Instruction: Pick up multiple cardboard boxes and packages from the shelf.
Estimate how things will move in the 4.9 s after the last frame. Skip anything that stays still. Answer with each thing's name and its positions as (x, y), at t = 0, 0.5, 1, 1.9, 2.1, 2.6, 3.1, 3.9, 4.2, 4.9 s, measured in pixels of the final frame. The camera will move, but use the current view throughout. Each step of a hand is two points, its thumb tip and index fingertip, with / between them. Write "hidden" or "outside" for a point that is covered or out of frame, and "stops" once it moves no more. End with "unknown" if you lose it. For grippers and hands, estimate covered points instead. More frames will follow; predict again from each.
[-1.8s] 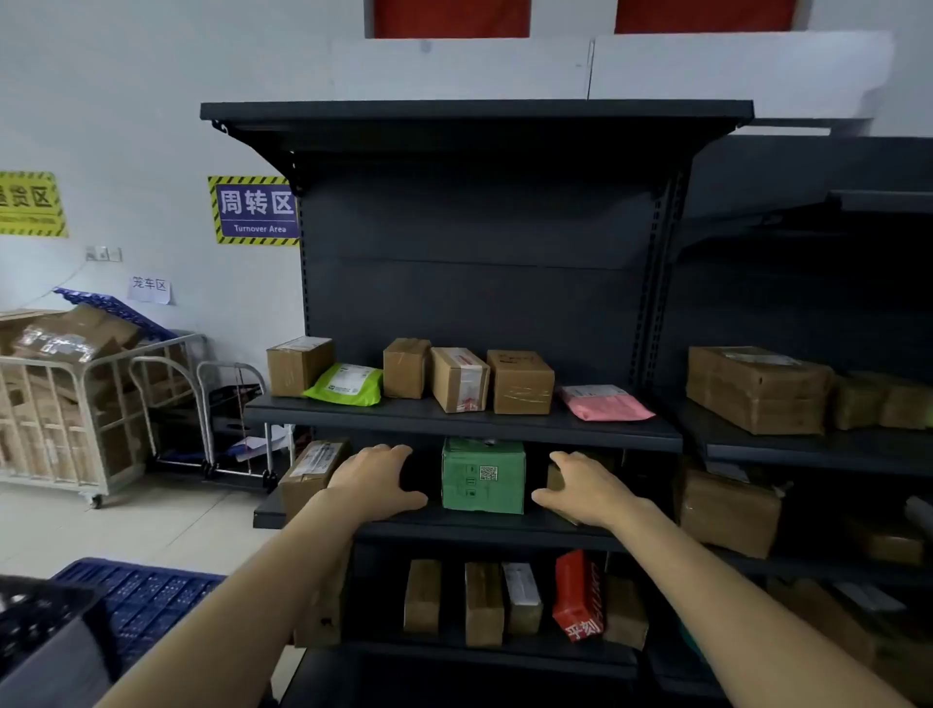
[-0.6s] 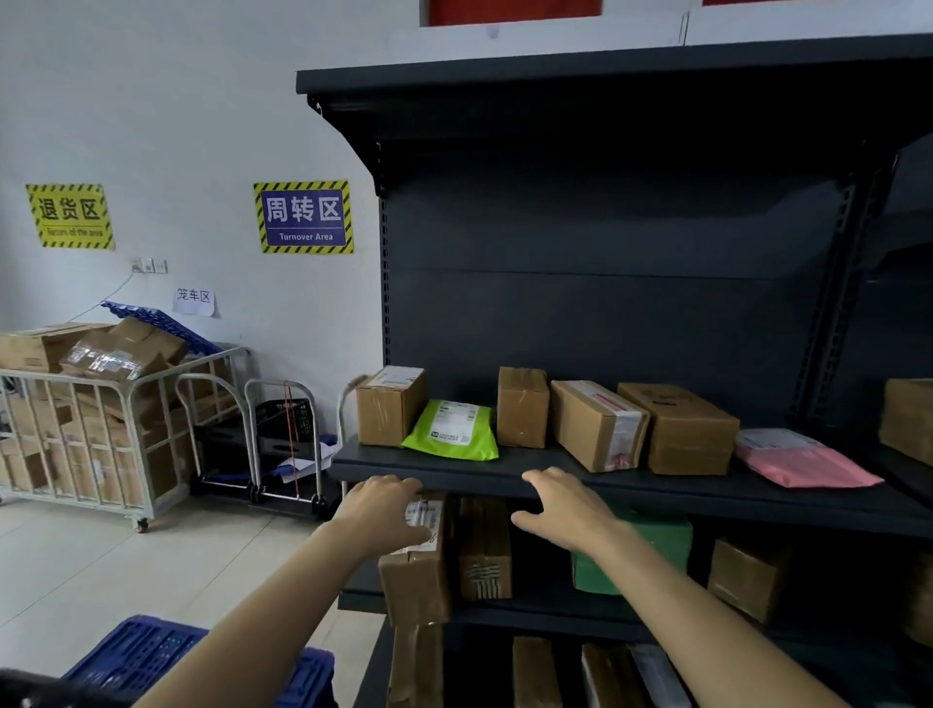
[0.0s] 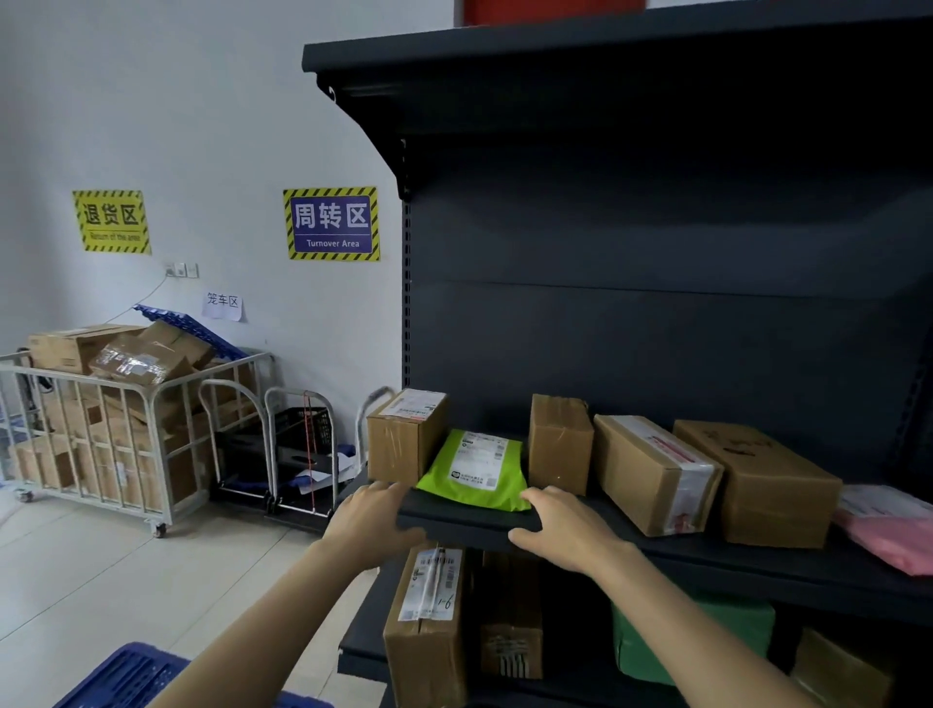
small cardboard box with white shipping label: (407, 435) (407, 435) (413, 431) (405, 452) (415, 446) (422, 406) (410, 435) stops
lime green mailer bag: (475, 469) (475, 469) (475, 469) (475, 469) (475, 469) (475, 469) (475, 469) (494, 468) (485, 463) (474, 474)
left hand: (425, 527)/(408, 489) (414, 442)/(372, 407) (427, 422)/(381, 407) (372, 429)/(349, 408) (388, 412)/(394, 440) (401, 429)/(405, 399) (397, 411)/(395, 409) (458, 485)/(456, 473) (444, 484)/(444, 476) (556, 427)/(540, 404)
right hand: (508, 526)/(520, 496) (492, 475)/(501, 442) (474, 449)/(480, 428) (426, 413)/(425, 429) (432, 418)/(430, 432) (435, 429)/(441, 405) (429, 411)/(431, 413) (537, 490)/(538, 485) (528, 490)/(528, 482) (612, 446)/(627, 421)

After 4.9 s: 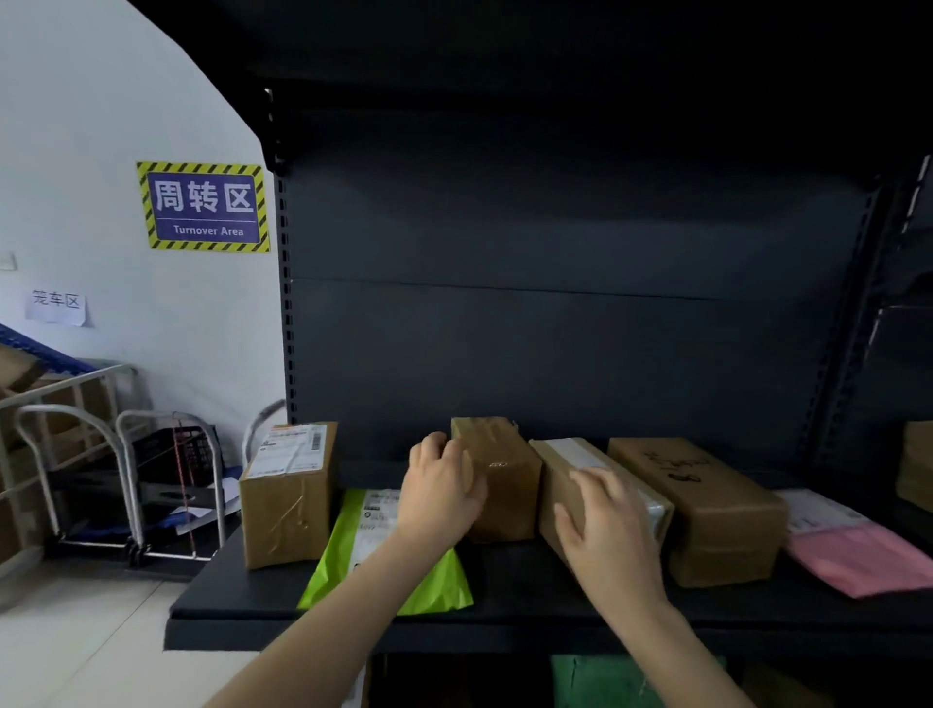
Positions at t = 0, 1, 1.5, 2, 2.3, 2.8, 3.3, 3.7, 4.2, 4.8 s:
small worn cardboard box with crumpled tape: (496, 476) (465, 484) (481, 482) (493, 495) (480, 493) (470, 487) stops
cardboard box with blue-bordered sticker and red-white tape: (595, 499) (569, 478) (586, 474) (597, 455) (597, 419) (542, 411) (577, 444) (600, 459) (609, 468) (606, 474)
brown cardboard box with black handwriting: (703, 507) (703, 507) (703, 507) (703, 507) (703, 507) (703, 507) (703, 507) (703, 507) (700, 512) (711, 485)
left hand: (482, 470)/(461, 439) (434, 468)/(427, 477) (455, 467)/(441, 473) (465, 472)/(444, 460) (554, 463)/(537, 447) (556, 447)/(562, 434) (583, 466)/(562, 446) (611, 487)/(584, 464) (625, 484)/(584, 461) (642, 495)/(606, 480)
right hand: (553, 496)/(568, 459) (617, 479)/(612, 493) (635, 486)/(625, 505) (665, 476)/(636, 492) (677, 467)/(593, 480) (594, 482)/(578, 496) (639, 489)/(616, 460) (701, 496)/(675, 480) (688, 502)/(728, 468) (795, 460)/(766, 491)

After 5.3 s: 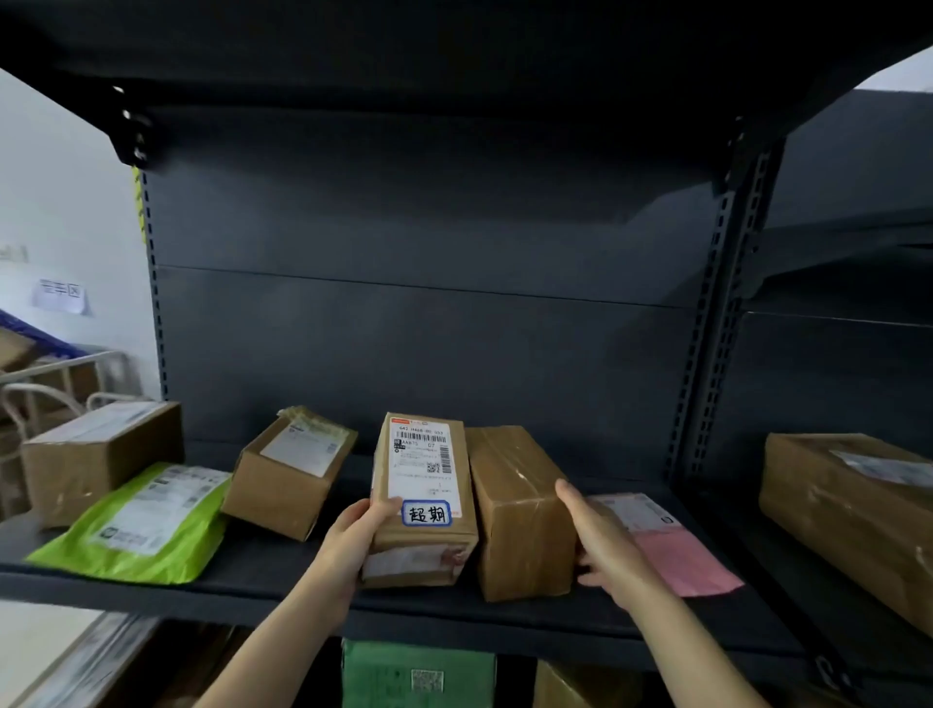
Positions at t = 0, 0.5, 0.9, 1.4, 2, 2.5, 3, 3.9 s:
cardboard box with blue-bordered sticker and red-white tape: (421, 498) (391, 497) (406, 481) (403, 485) (399, 488) stops
brown cardboard box with black handwriting: (519, 509) (512, 501) (532, 473) (519, 488) (515, 480) (508, 477) (521, 494) (511, 513)
left hand: (400, 500)/(400, 502) (369, 501)/(372, 500) (382, 488)/(389, 486) (378, 489)/(384, 487) (376, 490)/(381, 489) (373, 492)/(374, 491) (375, 494)/(377, 493) (366, 494)/(369, 492)
right hand: (554, 477)/(563, 498) (518, 469)/(543, 461) (589, 487)/(553, 498) (573, 494)/(534, 510) (567, 481)/(535, 498) (536, 469)/(558, 447) (509, 483)/(545, 449) (549, 487)/(548, 506)

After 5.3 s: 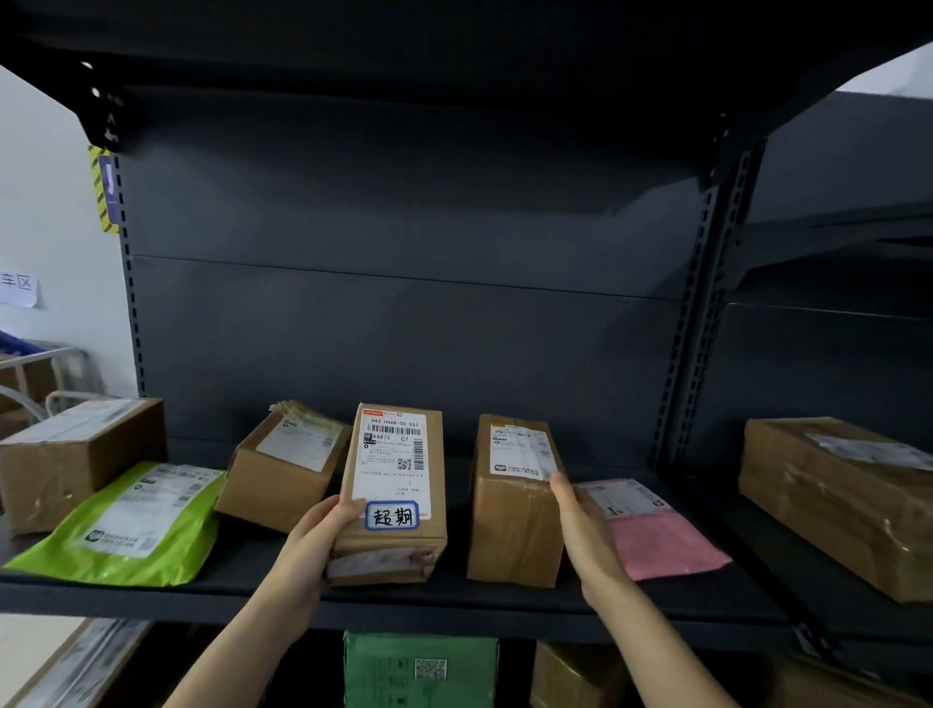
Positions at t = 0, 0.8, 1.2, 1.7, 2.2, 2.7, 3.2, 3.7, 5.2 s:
cardboard box with blue-bordered sticker and red-white tape: (391, 492) (389, 485) (387, 481) (385, 441) (552, 438) (646, 469) (620, 456) (624, 459) (661, 498)
brown cardboard box with black handwriting: (516, 498) (512, 487) (509, 491) (449, 479) stops
pink mailer bag: (652, 528) (652, 528) (652, 528) (640, 529) (669, 538) (666, 534) (673, 533) (707, 538) (563, 525)
left hand: (364, 503)/(365, 497) (360, 496)/(366, 491) (358, 495)/(367, 486) (353, 458)/(366, 452) (543, 472)/(512, 452) (657, 496)/(598, 473) (626, 483)/(577, 460) (630, 484)/(585, 465) (664, 518)/(623, 504)
right hand: (554, 469)/(544, 485) (550, 505)/(539, 484) (544, 489)/(528, 485) (617, 509)/(624, 502) (702, 531)/(692, 518) (692, 513)/(694, 521) (711, 522)/(705, 528) (760, 515)/(762, 516) (768, 516)/(761, 480)

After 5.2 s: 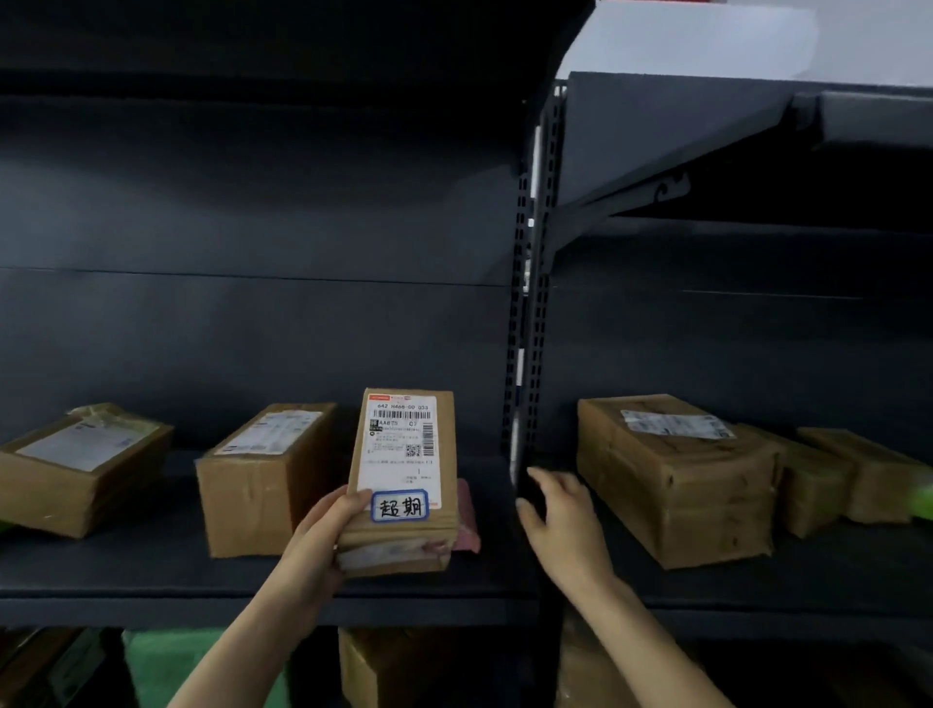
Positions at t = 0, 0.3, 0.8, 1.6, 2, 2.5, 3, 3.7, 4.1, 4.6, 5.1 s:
cardboard box with blue-bordered sticker and red-white tape: (401, 479) (512, 480) (603, 490) (615, 490) (599, 471) (638, 448) (825, 433) (811, 449) (799, 471) (802, 477) (823, 476)
large taped cardboard box with slanted label: (675, 474) (675, 474) (677, 475) (710, 447) (699, 455) (712, 476) stops
cardboard box with yellow-tinted label: (802, 479) (802, 479) (802, 479) (802, 479) (802, 479) (802, 479) (805, 479) (793, 480) (832, 519) (856, 523) (924, 479)
left hand: (376, 497)/(379, 487) (495, 502)/(489, 492) (600, 509)/(580, 494) (606, 508)/(597, 498) (594, 494)/(573, 480) (635, 477)/(602, 458) (853, 459)/(772, 442) (827, 480)/(774, 460) (816, 501)/(766, 484) (818, 508)/(769, 490) (838, 502)/(790, 487)
right hand: (520, 491)/(528, 456) (718, 459)/(723, 429) (752, 451)/(747, 449) (772, 524)/(785, 490) (740, 472)/(749, 456) (767, 471)/(765, 456) (880, 474)/(865, 453) (800, 491)/(789, 458) (877, 470)/(843, 491) (838, 502)/(813, 456) (914, 475)/(880, 473)

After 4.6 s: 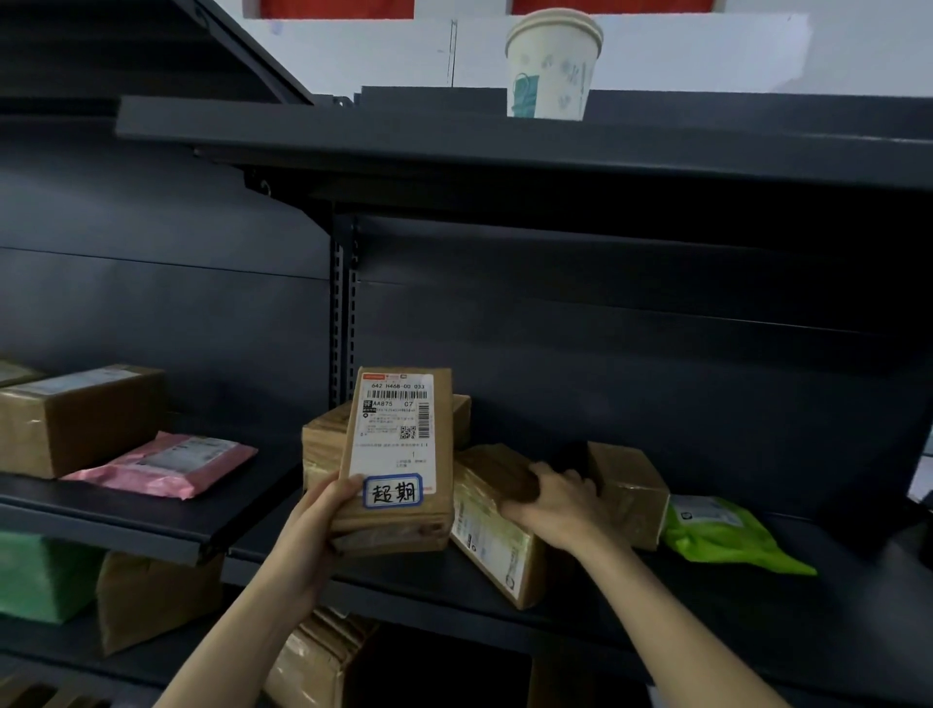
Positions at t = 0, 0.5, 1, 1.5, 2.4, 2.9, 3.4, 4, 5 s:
cardboard box with blue-bordered sticker and red-white tape: (395, 458) (416, 460) (416, 464) (400, 467) (474, 455) (496, 459) (506, 477) (500, 479) (520, 506)
cardboard box with yellow-tinted label: (499, 523) (538, 482) (537, 492) (524, 509) (558, 534) (558, 534) (558, 534) (558, 534) hidden
small narrow cardboard box with red-bordered sticker: (630, 492) (630, 492) (630, 492) (630, 492) (618, 491) (621, 512) (626, 539) (637, 550) (605, 535)
left hand: (362, 482)/(378, 470) (389, 481)/(396, 469) (388, 490)/(394, 472) (364, 493)/(379, 477) (444, 477)/(446, 462) (472, 476)/(474, 466) (481, 491)/(487, 482) (473, 499)/(481, 487) (495, 533)/(490, 510)
right hand: (495, 501)/(527, 460) (572, 484)/(569, 482) (565, 483)/(570, 486) (549, 473)/(558, 488) (592, 467)/(641, 458) (609, 580)/(630, 526) (599, 581)/(619, 519) (678, 549)/(675, 555) (634, 560)/(656, 575)

